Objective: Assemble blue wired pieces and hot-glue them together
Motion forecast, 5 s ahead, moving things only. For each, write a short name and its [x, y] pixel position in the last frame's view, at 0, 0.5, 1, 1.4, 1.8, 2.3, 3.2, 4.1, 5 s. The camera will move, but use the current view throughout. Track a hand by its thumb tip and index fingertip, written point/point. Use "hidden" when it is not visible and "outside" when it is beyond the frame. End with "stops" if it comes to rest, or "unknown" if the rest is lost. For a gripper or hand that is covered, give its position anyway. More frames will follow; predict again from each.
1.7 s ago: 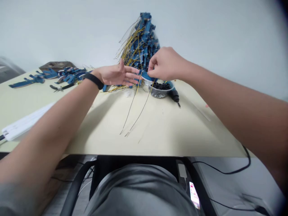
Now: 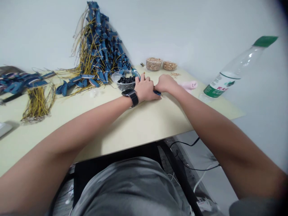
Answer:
left hand: [160, 98]/[154, 89] [149, 96]/[147, 86] [162, 95]/[153, 87] [159, 93]/[152, 87] [158, 94]/[152, 87] [158, 94]/[154, 84] [157, 95]/[155, 83] [71, 94]/[64, 93] unknown
right hand: [157, 91]/[157, 87] [159, 80]/[160, 77] [168, 90]/[161, 89] [164, 95]/[159, 93] [163, 95]/[159, 94] [164, 96]/[158, 94] [166, 92]/[161, 85] [126, 90]/[120, 88] [86, 114]/[62, 114]

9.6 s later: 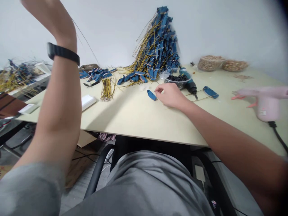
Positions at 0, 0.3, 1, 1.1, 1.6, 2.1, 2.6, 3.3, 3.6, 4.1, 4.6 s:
single thin wire: hidden [106, 51] [127, 104] [128, 104] [138, 99] [147, 94] [147, 94] [147, 94] [147, 94] hidden hidden
right hand: [159, 93]/[154, 97] [153, 94]/[154, 97] [153, 94]/[149, 95] [152, 94]/[149, 96] [155, 92]/[152, 94] [157, 92]/[154, 94] [157, 93]/[154, 94] [158, 94]/[156, 97] stops

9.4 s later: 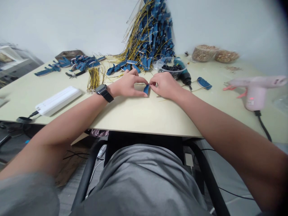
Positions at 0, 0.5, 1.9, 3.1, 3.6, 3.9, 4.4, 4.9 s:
left hand: [150, 99]/[148, 87] [150, 99]/[147, 87] [149, 97]/[150, 86] [149, 99]/[145, 90] [148, 98]/[146, 90] [148, 98]/[147, 88] [148, 98]/[144, 90] [151, 93]/[145, 83]

